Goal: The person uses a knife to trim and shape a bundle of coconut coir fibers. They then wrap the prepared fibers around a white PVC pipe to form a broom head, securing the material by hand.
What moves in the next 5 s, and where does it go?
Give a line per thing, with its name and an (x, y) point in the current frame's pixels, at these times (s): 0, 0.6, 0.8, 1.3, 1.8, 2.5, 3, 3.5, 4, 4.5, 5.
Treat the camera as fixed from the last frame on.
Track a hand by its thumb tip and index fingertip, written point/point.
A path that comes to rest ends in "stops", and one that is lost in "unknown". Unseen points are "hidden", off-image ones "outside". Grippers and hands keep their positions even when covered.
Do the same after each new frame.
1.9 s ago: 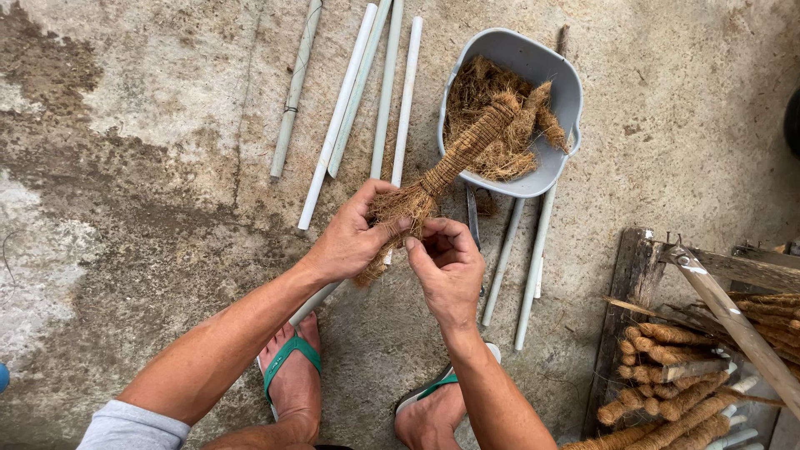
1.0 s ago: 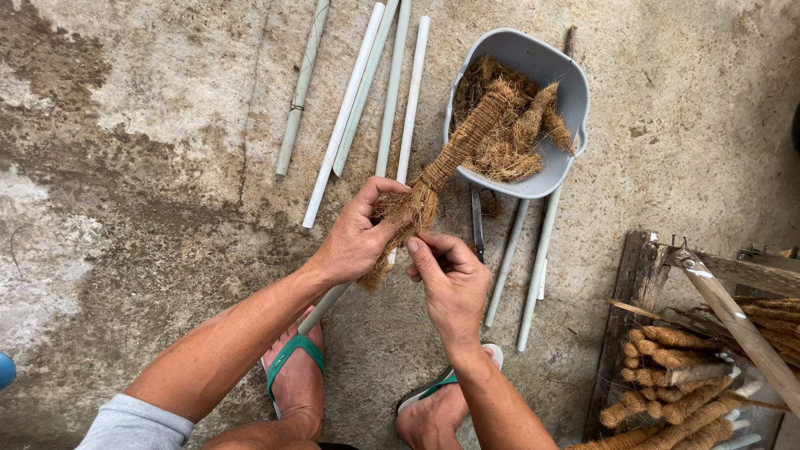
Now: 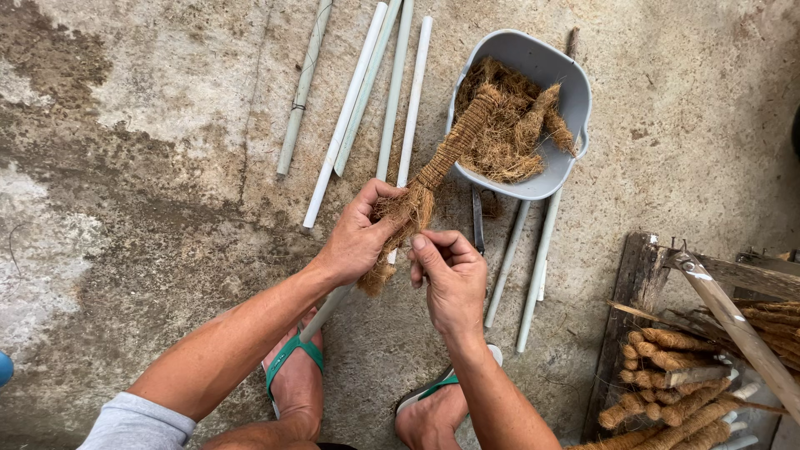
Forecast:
coir-wrapped PVC pipe: (408, 207) (411, 211) (417, 213) (425, 213) (435, 216) (432, 212) (429, 207) (430, 203) stops
left hand: (406, 211)/(407, 200) (408, 216)/(410, 207) (414, 220)/(415, 208) (409, 233)/(419, 215) (410, 247)/(420, 221) (426, 234)/(413, 220) (415, 235)/(404, 212) (411, 217)/(405, 200) (411, 216)/(405, 204) (390, 220)/(403, 199) (383, 211)/(387, 167)
right hand: (421, 242)/(419, 239) (416, 245)/(413, 251) (448, 232)/(447, 228) (452, 226)/(447, 223) (444, 217)/(455, 222) (433, 222)/(457, 229) (428, 213)/(449, 222) (430, 211)/(446, 223) (425, 220)/(432, 223) (420, 211)/(435, 220) (420, 210)/(436, 219)

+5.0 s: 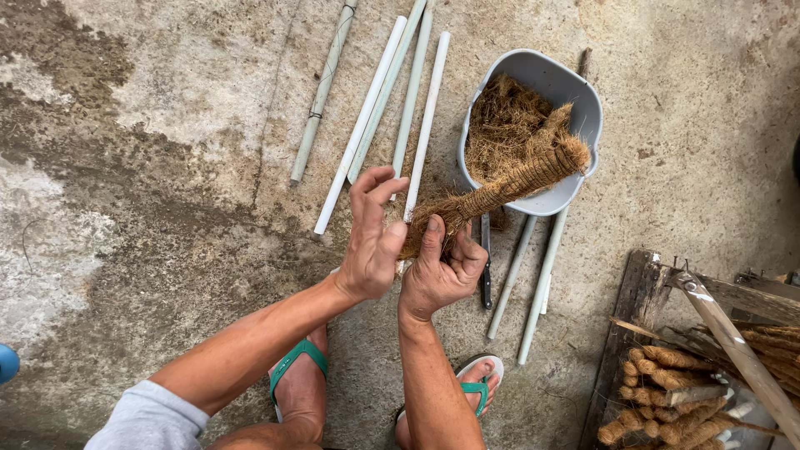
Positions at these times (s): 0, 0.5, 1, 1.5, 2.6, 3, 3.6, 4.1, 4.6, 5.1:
coir-wrapped PVC pipe: (444, 216) (447, 216) (425, 206) (407, 168) (407, 181) (476, 259) (487, 271) (452, 244) (446, 284) (471, 319)
short pipe spool with black thread: (428, 222) (428, 222) (428, 222) (428, 222) (675, 335) (572, 338) (561, 379) (591, 412) (652, 315) (642, 244)
left hand: (401, 228)/(406, 184) (441, 230)/(449, 192) (416, 218)/(437, 188) (405, 182)/(413, 181) (409, 189)/(421, 181) (478, 279)/(475, 270) (515, 288)/(502, 267) (490, 260)/(474, 231) (487, 323)/(476, 294) (498, 359)/(515, 324)
right hand: (436, 226)/(451, 236) (431, 240)/(444, 242) (418, 228)/(424, 214) (478, 243)/(456, 215) (634, 343)/(632, 327) (529, 323)/(524, 289) (529, 358)/(523, 355) (544, 391)/(558, 402) (615, 287)/(655, 305) (594, 231)/(628, 248)

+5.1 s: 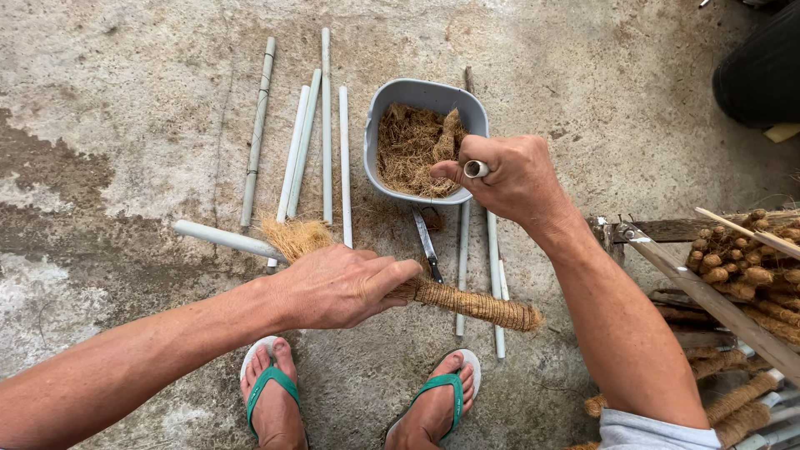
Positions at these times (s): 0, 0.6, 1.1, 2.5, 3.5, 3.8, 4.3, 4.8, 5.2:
coir-wrapped PVC pipe: (362, 275) (367, 269) (372, 275) (333, 186) (353, 211) (358, 213) (349, 247) (359, 269) (366, 272)
short pipe spool with black thread: (476, 169) (502, 220) (473, 164) (491, 277) (416, 256) (411, 268) (412, 279) (444, 245) (454, 238)
left hand: (401, 307)/(407, 272) (400, 299)/(402, 267) (400, 306)/(398, 279) (353, 186)/(356, 174) (369, 231)/(380, 204) (374, 233)/(379, 209) (375, 265)/(369, 247) (376, 295)/(373, 269) (380, 303)/(376, 272)
right hand: (434, 172)/(476, 179) (437, 197)/(506, 212) (427, 163)/(475, 171) (431, 253)/(468, 277) (390, 240)/(417, 262) (388, 251)/(412, 267) (416, 260)/(425, 260) (415, 264)/(437, 248) (420, 264)/(435, 253)

